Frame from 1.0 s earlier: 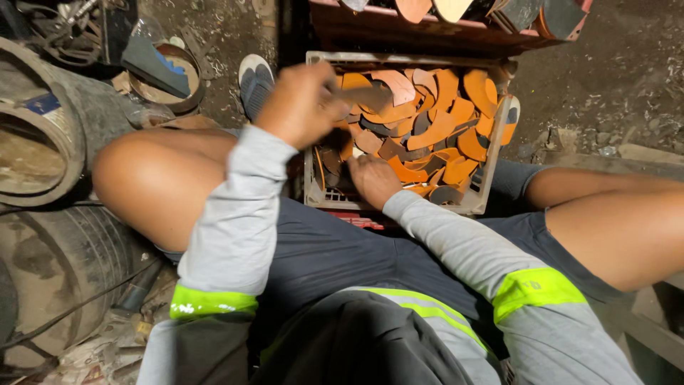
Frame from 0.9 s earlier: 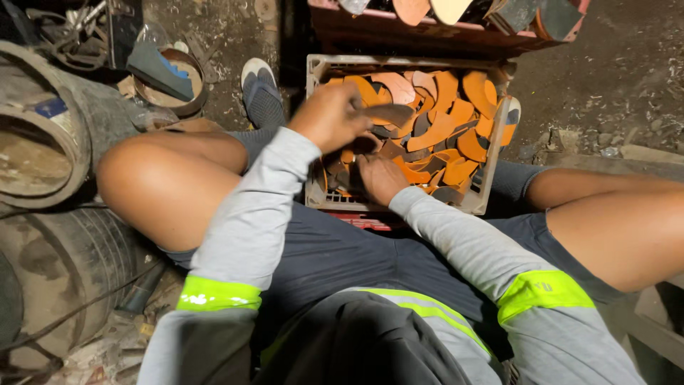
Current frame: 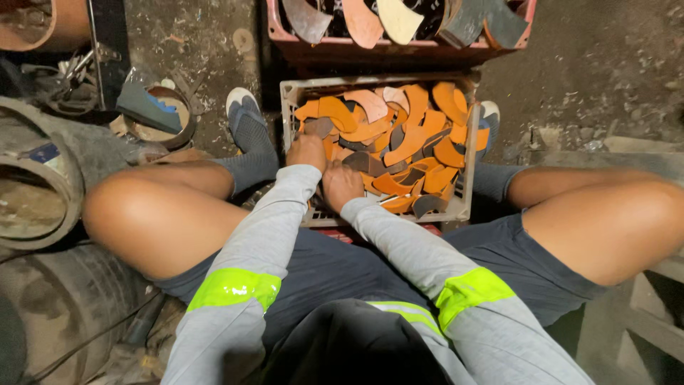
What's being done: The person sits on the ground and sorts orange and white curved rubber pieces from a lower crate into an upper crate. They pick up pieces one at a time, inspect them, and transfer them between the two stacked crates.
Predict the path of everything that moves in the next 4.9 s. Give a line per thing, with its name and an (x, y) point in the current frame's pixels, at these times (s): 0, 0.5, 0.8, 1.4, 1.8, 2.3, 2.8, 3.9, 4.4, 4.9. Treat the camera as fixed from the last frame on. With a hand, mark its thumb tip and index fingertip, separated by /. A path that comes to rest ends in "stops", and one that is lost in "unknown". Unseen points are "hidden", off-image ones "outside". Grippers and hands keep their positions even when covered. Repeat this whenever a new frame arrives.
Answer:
curved orange-brown rubber piece: (317, 127) (320, 120) (326, 108) (343, 132) (387, 155) (406, 115) (380, 126) (392, 123) (509, 10) (495, 11)
curved brown-faced rubber piece: hidden hidden hidden (391, 162) (400, 148) (409, 115) (383, 126) (395, 123) (512, 11) (498, 12)
curved orange rubber piece: hidden hidden hidden (301, 171) (342, 187) (338, 178) (353, 170) (351, 170) (334, 156) (316, 142)
left hand: (317, 150)/(313, 149) (332, 131)/(308, 112) (326, 111)/(317, 83) (334, 114)/(350, 98) (388, 136)/(397, 139) (363, 101)/(375, 93) (367, 100)/(378, 83) (368, 99)/(375, 81) (373, 117)/(379, 104) (378, 123)/(382, 116)
right hand: (321, 181)/(330, 172) (321, 182)/(329, 172) (322, 180)/(326, 169) (404, 149)/(400, 130) (417, 137)/(421, 123) (427, 142)/(432, 128) (387, 168)/(399, 150) (400, 152)/(410, 128) (507, 47)/(525, 27) (499, 44)/(516, 15)

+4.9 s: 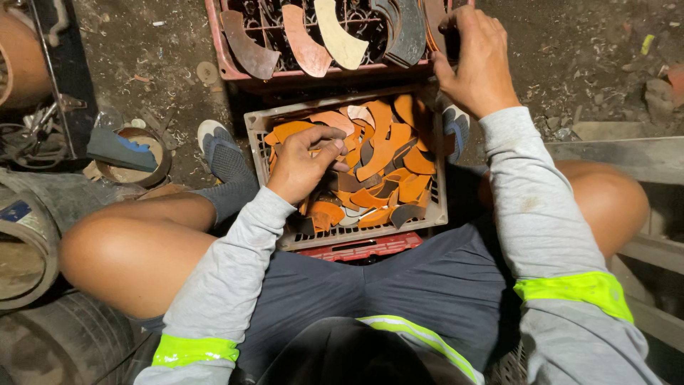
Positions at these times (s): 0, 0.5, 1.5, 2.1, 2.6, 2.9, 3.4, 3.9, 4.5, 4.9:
curved orange-brown rubber piece: (435, 26) (447, 39) stops
curved brown-faced rubber piece: (438, 26) (448, 39) stops
curved orange rubber piece: (278, 172) (258, 160) hidden (241, 200) (235, 205) (231, 212) hidden hidden hidden (311, 199)
curved orange rubber piece: hidden hidden hidden (296, 121) (291, 118) (290, 121) (316, 123) (348, 131) (334, 147) (324, 153)
curved brown-faced rubber piece: hidden hidden hidden hidden hidden hidden (359, 144) (354, 130) (337, 146) (328, 151)
left hand: (339, 144)/(343, 136) (228, 83)/(245, 85) (304, 163)/(283, 150) (276, 143)/(291, 142) (275, 142)/(287, 146) (273, 146)/(288, 148) (307, 154)/(311, 144) (358, 167)/(350, 134) (330, 140)/(328, 116) (305, 128)/(319, 112)
right hand: (445, 54)/(456, 27) (456, 70)/(458, 81) (386, 162)/(390, 146) (333, 181)/(327, 168) (300, 201)/(299, 194) (301, 204)/(302, 193) (382, 152)/(375, 131) (365, 153)/(357, 149) (348, 172)/(348, 144) (344, 191)/(349, 171)

